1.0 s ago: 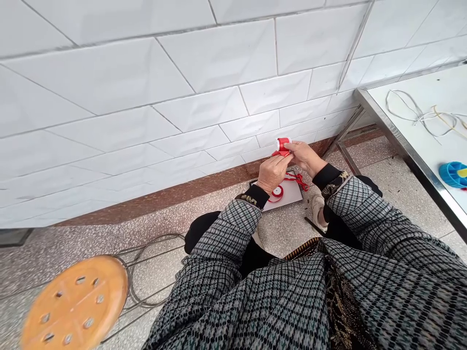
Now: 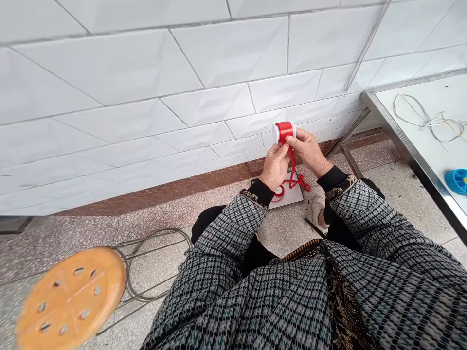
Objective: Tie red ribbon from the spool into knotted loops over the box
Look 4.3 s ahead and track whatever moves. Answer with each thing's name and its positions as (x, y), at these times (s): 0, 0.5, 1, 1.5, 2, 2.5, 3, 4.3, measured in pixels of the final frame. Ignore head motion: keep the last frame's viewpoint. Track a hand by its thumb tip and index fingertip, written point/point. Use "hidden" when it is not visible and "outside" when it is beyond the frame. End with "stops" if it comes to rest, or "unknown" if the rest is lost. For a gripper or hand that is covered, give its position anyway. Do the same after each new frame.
white spool of red ribbon: (285, 131) (287, 133) (294, 128) (297, 132) (292, 141) (286, 154) (281, 160) (283, 148)
loose length of red ribbon: (294, 173) (298, 177) (294, 176) (294, 179) (291, 182) (292, 178) (291, 179) (293, 174)
left hand: (288, 142)/(288, 143) (297, 148)/(296, 151) (297, 156)/(284, 167) (298, 162)/(293, 158) (284, 159)/(285, 166) (279, 153)/(281, 153) (276, 151)/(274, 148) (273, 152)/(270, 138)
right hand: (284, 137)/(282, 137) (284, 134)/(285, 137) (293, 126)/(294, 132) (300, 124)/(298, 128) (295, 135)/(293, 135) (281, 150)/(286, 151) (279, 164)/(283, 163) (284, 150)/(282, 151)

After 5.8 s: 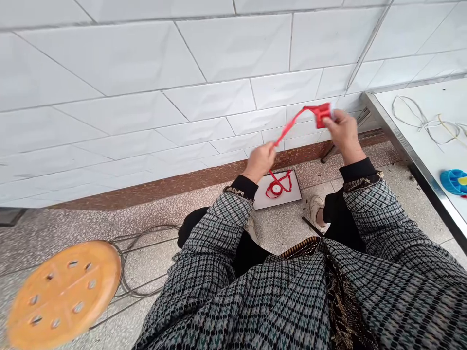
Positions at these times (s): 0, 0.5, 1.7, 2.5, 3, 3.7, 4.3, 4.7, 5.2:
white spool of red ribbon: (323, 115) (344, 97) (287, 132) (292, 139) (284, 152) (281, 161) (282, 166) (283, 168) (282, 159)
loose length of red ribbon: (281, 138) (317, 182) (300, 202) (293, 216) (293, 217) (292, 217) (291, 216) (289, 217) (289, 207)
left hand: (275, 150)/(280, 150) (295, 242)/(293, 238) (295, 148)/(292, 149) (289, 165)/(289, 175) unknown
right hand: (320, 115)/(320, 120) (347, 103)/(335, 99) (282, 134)/(286, 139) (293, 134)/(292, 135) (285, 146)/(283, 147) (279, 161)/(282, 161) (278, 168)/(281, 168) (277, 171)/(279, 173) (280, 161)/(283, 164)

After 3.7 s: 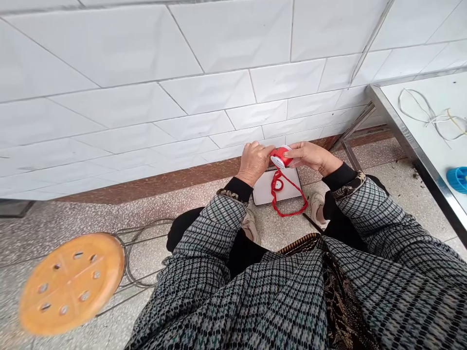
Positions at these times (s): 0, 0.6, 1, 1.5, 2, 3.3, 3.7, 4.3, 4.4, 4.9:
white spool of red ribbon: (281, 157) (282, 161) (283, 164) (282, 154) (283, 150) (339, 104) (332, 95) (283, 124) (283, 123) (288, 122)
loose length of red ribbon: (292, 213) (291, 213) (288, 213) (288, 203) (289, 201) (282, 144) (314, 179) (305, 182) (304, 183) (304, 186)
left hand: (268, 152)/(274, 150) (272, 153)/(277, 152) (267, 149)/(269, 142) (264, 145)/(264, 133) (277, 154)/(276, 138) (274, 149)/(276, 151) (296, 251)/(295, 250) (290, 145)/(296, 137) (289, 139)/(297, 135) (295, 140)/(297, 142)
right hand: (278, 156)/(282, 156) (278, 164)/(280, 164) (277, 166)/(279, 168) (280, 157)/(284, 160) (282, 142)/(280, 149) (341, 96)/(330, 105) (341, 94)/(325, 96) (286, 129)/(282, 133) (284, 127)/(281, 133) (287, 121)/(288, 134)

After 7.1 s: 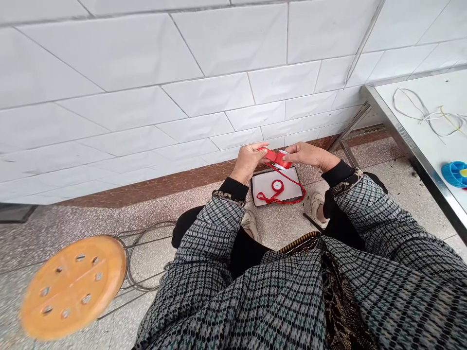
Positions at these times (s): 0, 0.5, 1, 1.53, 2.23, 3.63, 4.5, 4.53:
white spool of red ribbon: (283, 159) (284, 161) (282, 154) (281, 152) (292, 130) (336, 92) (279, 130) (280, 130)
loose length of red ribbon: (290, 200) (289, 200) (297, 193) (296, 191) (283, 176) (319, 179) (295, 198) (295, 198)
left hand: (269, 149)/(269, 144) (257, 147)/(262, 140) (262, 147)/(258, 131) (271, 154)/(269, 138) (281, 158)/(286, 150) unknown
right hand: (277, 162)/(281, 165) (280, 164)/(283, 168) (281, 155)/(283, 160) (281, 145)/(280, 151) (290, 137)/(289, 139) (338, 93)/(334, 93) (276, 126)/(280, 134) (276, 125)/(281, 134)

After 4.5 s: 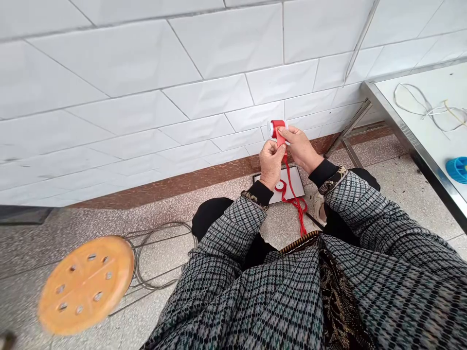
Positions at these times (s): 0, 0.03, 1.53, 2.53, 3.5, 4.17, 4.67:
white spool of red ribbon: (278, 129) (279, 129) (287, 139) (283, 159) (283, 165) (281, 160) (281, 158)
loose length of red ribbon: (296, 197) (295, 197) (293, 202) (293, 201) (288, 204) stops
left hand: (286, 141)/(276, 153) (286, 141)/(277, 152) (289, 169)/(275, 172) (273, 161)/(279, 158) (262, 156)/(266, 148) (269, 156)/(266, 143) (275, 158)/(270, 141)
right hand: (274, 126)/(279, 134) (275, 125)/(280, 133) (287, 132)/(288, 134) (279, 152)/(281, 157) (278, 167)/(281, 169) (278, 163)/(283, 167) (276, 154)/(277, 160)

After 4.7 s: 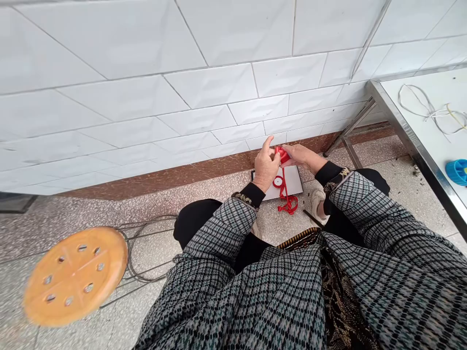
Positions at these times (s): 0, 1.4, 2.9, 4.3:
white spool of red ribbon: (282, 154) (360, 96) (275, 123) (287, 134)
loose length of red ribbon: (287, 198) (299, 148) (294, 193) (292, 198)
left hand: (277, 153)/(273, 136) (286, 170)/(289, 169) (285, 137)/(276, 147) (289, 153)/(292, 156)
right hand: (278, 149)/(279, 156) (363, 91)/(351, 92) (273, 115)/(279, 131) (289, 127)/(289, 131)

